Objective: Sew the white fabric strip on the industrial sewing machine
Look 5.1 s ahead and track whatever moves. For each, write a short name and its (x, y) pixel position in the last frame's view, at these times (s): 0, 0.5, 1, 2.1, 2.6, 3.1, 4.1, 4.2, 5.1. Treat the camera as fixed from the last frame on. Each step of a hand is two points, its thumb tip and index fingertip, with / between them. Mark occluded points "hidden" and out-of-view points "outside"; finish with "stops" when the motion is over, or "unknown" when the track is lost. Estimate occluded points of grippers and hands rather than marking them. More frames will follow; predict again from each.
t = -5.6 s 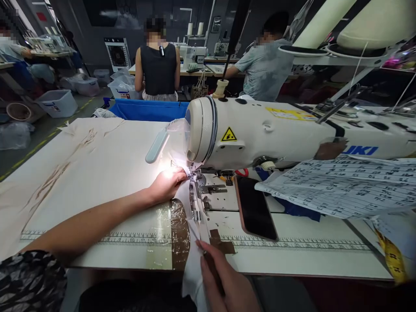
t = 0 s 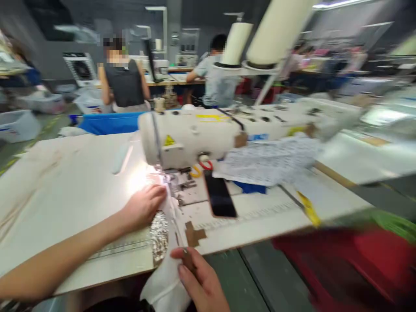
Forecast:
white fabric piece: (170, 247) (174, 233) (172, 230) (167, 221) (166, 221) (163, 218) (160, 212) stops
wooden-handled awl: (186, 257) (186, 245) (186, 235) (181, 215) (178, 211) (177, 209) (175, 207) (172, 204) (171, 203)
left hand: (155, 203)/(165, 197) (156, 206)/(165, 193) (158, 200)/(163, 198) (156, 193)/(162, 194) (156, 199)/(160, 198) (156, 200)/(160, 195) (158, 183)/(157, 188) stops

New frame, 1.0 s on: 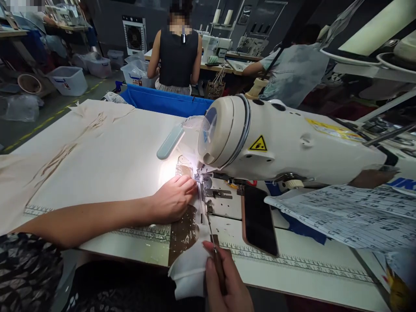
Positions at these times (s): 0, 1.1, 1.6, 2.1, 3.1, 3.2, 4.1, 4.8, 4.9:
white fabric piece: (199, 238) (195, 225) (193, 224) (189, 218) (188, 212) (188, 210) stops
wooden-handled awl: (216, 252) (214, 228) (212, 221) (211, 218) (209, 215) (207, 211) (208, 211) (207, 208) (207, 207)
left hand: (190, 199)/(194, 198) (189, 190)/(193, 192) (188, 196)/(190, 196) (186, 197)/(190, 192) (194, 180)/(191, 185) stops
right hand: (209, 256)/(204, 244) (208, 230)/(203, 220) (208, 222)/(203, 215) (204, 221)/(201, 213) (211, 219)/(207, 207) (210, 215)/(203, 203) (214, 215)/(207, 203) stops

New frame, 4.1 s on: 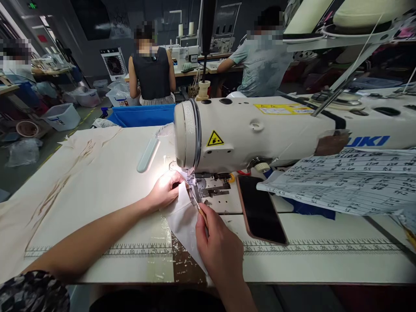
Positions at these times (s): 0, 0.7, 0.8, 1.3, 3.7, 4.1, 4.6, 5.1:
white fabric piece: (183, 217) (184, 216) (183, 216) (182, 215) (191, 238) (190, 235) (192, 232) (190, 218)
wooden-handled awl: (202, 213) (200, 210) (199, 210) (200, 210) (210, 257) (209, 248) (206, 242) (199, 235)
left hand: (186, 184)/(184, 190) (186, 184)/(184, 189) (187, 186)/(185, 189) (186, 184)/(184, 189) (186, 208)/(192, 200) (184, 210)/(192, 195) (185, 214)/(192, 197) (187, 221)/(193, 203)
right hand: (207, 216)/(200, 206) (206, 213)/(200, 203) (206, 213)/(200, 203) (206, 214)/(200, 204) (214, 268)/(208, 249) (213, 261)/(207, 243) (212, 251)/(206, 237) (207, 243)/(199, 231)

